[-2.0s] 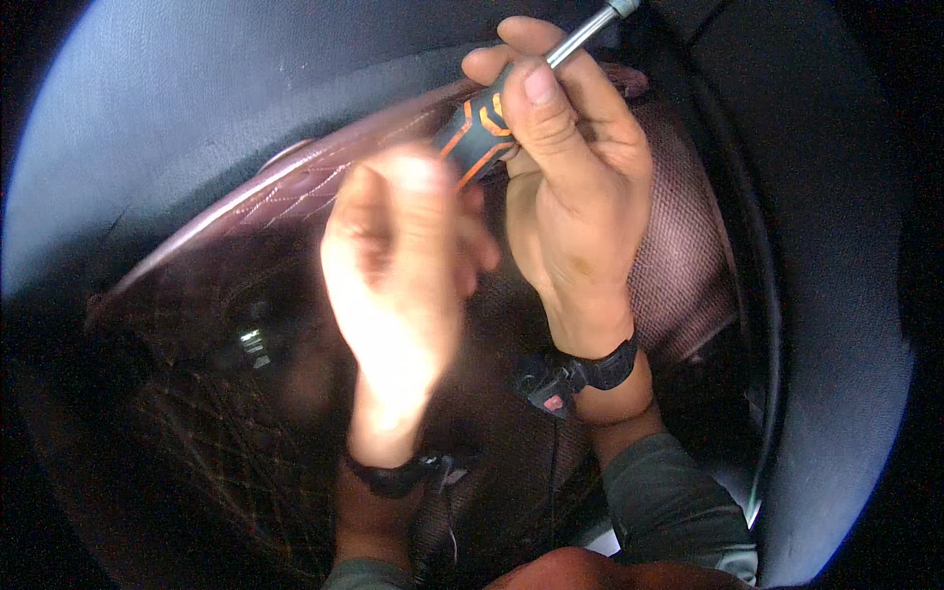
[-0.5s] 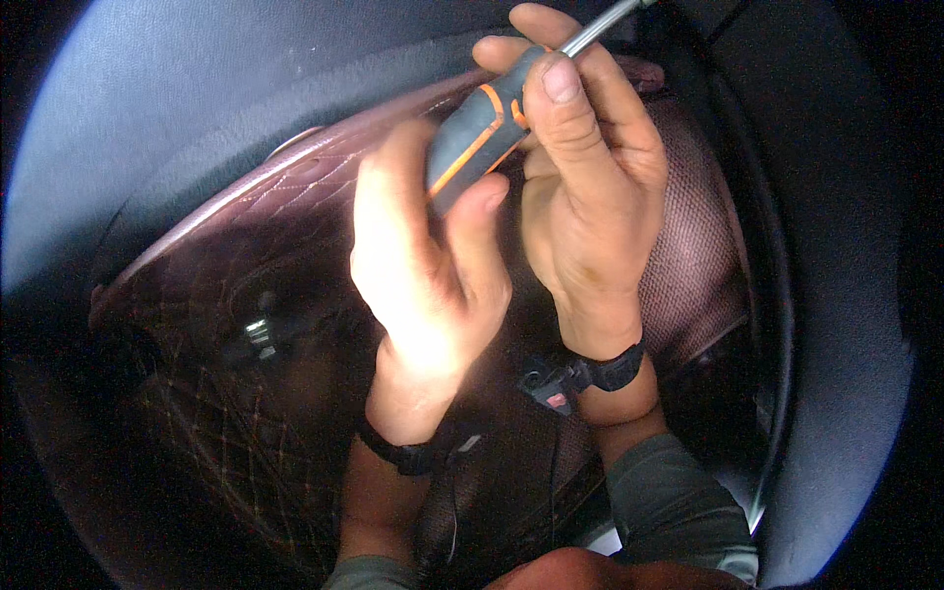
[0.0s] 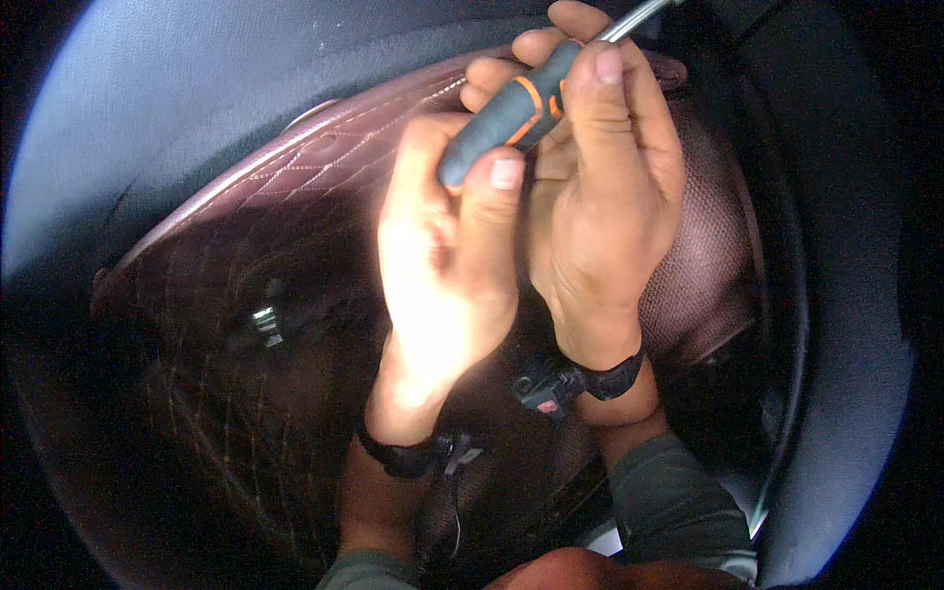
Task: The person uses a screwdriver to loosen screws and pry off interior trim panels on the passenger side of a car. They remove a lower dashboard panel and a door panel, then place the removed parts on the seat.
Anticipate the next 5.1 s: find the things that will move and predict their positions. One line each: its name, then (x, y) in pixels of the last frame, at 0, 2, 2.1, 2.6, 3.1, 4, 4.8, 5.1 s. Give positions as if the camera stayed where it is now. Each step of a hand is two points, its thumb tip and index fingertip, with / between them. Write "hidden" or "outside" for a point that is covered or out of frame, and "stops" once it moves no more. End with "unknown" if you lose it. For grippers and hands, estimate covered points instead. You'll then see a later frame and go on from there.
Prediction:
gray and orange screwdriver: (543, 86) (534, 200) (536, 219) (523, 290) (487, 272) hidden outside outside
left hand: (501, 157)/(493, 140) (401, 89)/(448, 115) (416, 95)/(459, 115) (459, 111)/(483, 138) (485, 111)/(493, 123) outside/(459, 569) outside outside
right hand: (581, 44)/(535, 49) (507, 185)/(504, 211) (504, 210)/(513, 219) (493, 302)/(528, 276) (490, 275)/(516, 260) (543, 285)/(543, 268) unknown

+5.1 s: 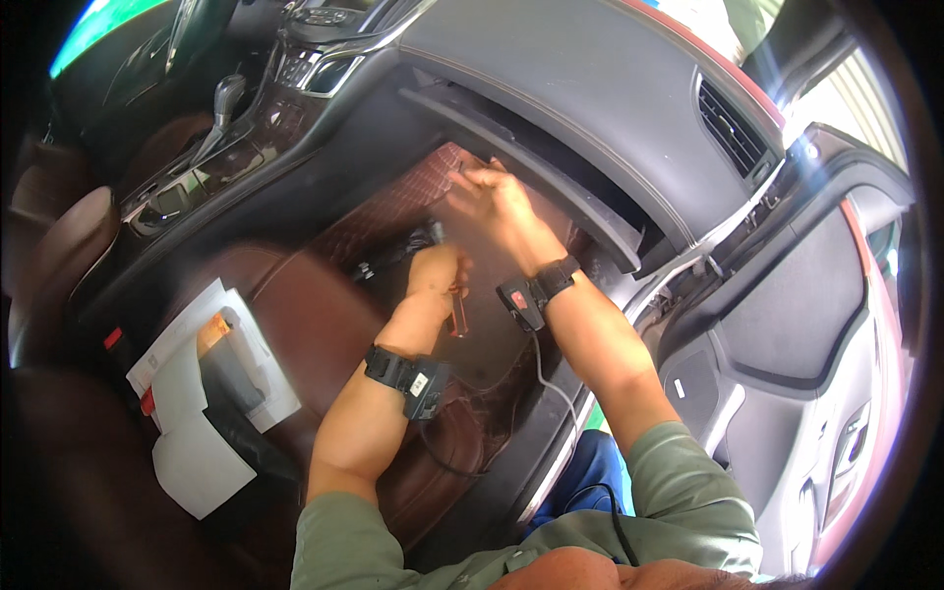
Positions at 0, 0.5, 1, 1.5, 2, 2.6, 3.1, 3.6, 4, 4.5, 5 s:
gray and orange screwdriver: (453, 291) (451, 282) hidden hidden hidden hidden hidden hidden hidden (435, 261) (427, 271)
dark gray glove box door: (531, 165) (460, 206) stops
black folder with white papers: (215, 398) (215, 398) (215, 398) (225, 433) (224, 433) (211, 407) (216, 453) (182, 331) (441, 227) (505, 191) (506, 187)
left hand: (454, 246)/(462, 254) (437, 238)/(444, 248) (509, 231)/(506, 239) (506, 227)/(493, 230) (504, 216)/(488, 218) (526, 233)/(518, 232) (507, 236)/(490, 231) (475, 249)/(470, 245) (460, 245)/(461, 237) (448, 211)/(453, 208) (441, 222)/(445, 231)
right hand: (471, 172)/(485, 156) (533, 331)/(521, 323) (267, 303)/(271, 262) (222, 431)/(197, 377) (216, 417)/(226, 377) (216, 371)/(211, 339) (224, 423)/(208, 399) (239, 301)/(227, 259) (532, 220)/(527, 211) (536, 252)/(570, 225) (503, 235)/(510, 205)

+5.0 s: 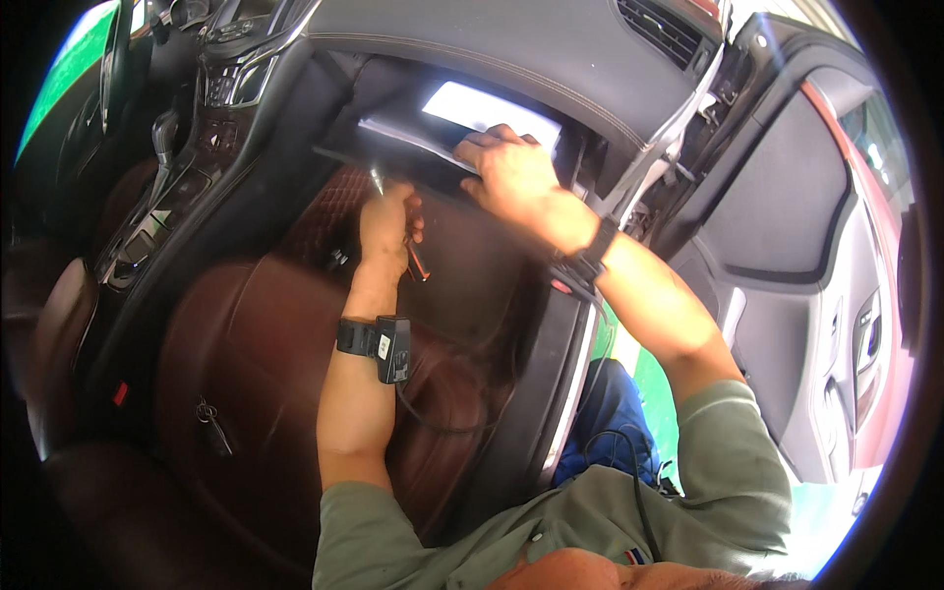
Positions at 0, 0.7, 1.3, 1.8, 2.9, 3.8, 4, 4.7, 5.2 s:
gray and orange screwdriver: (404, 236) (424, 221) (403, 228) (365, 226) hidden hidden hidden hidden (463, 320)
dark gray glove box door: (440, 180) (456, 146) (480, 103) (480, 103) hidden hidden hidden hidden hidden
black folder with white papers: (460, 136) (474, 116) hidden hidden hidden hidden hidden hidden hidden
chrome ratchet wrench: hidden hidden hidden hidden (615, 426) (608, 417) (610, 420) (670, 478) (691, 491)
left hand: (406, 186)/(413, 193) (430, 187)/(425, 153) (397, 180)/(406, 165) (360, 182)/(374, 174) (322, 188)/(337, 198) (350, 194)/(345, 201) (349, 191)/(344, 199) (331, 196)/(347, 205) (453, 266)/(475, 270)
right hand: (470, 182)/(469, 152) (500, 263)/(490, 242) (499, 248)/(494, 232) (605, 399)/(602, 396) (626, 464)/(628, 458) (619, 422)/(622, 414) (620, 425)/(623, 421) (660, 471)/(662, 469) (686, 496)/(686, 491)

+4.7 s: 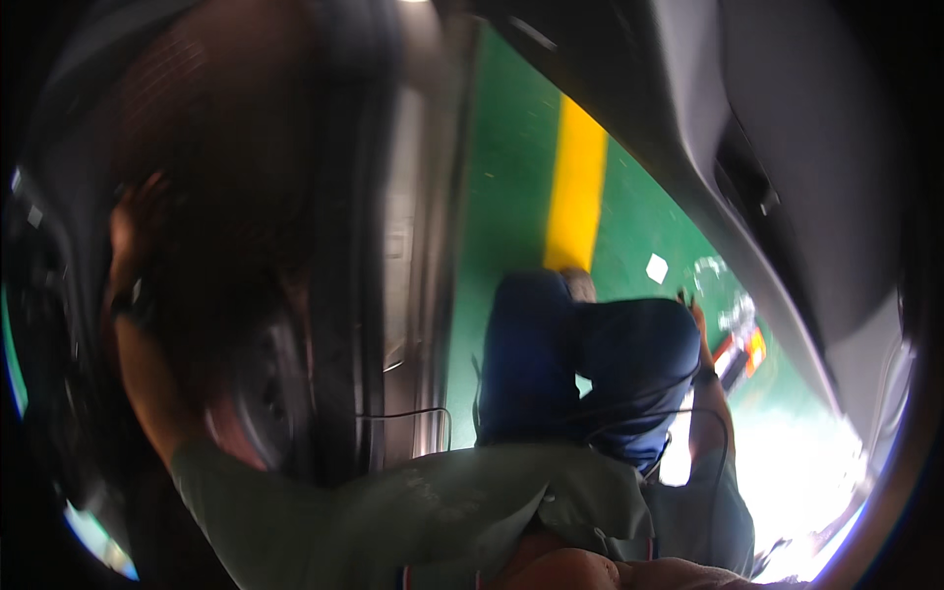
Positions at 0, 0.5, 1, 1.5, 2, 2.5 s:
gray and orange screwdriver: hidden (222, 239) outside hidden hidden hidden
chrome ratchet wrench: (689, 304) (708, 337) (782, 458) outside hidden hidden
left hand: (125, 203)/(146, 188) (188, 197)/(210, 182) outside/(675, 544) unknown
right hand: (670, 297)/(677, 291) (698, 350)/(700, 339) (756, 509)/(764, 495) unknown

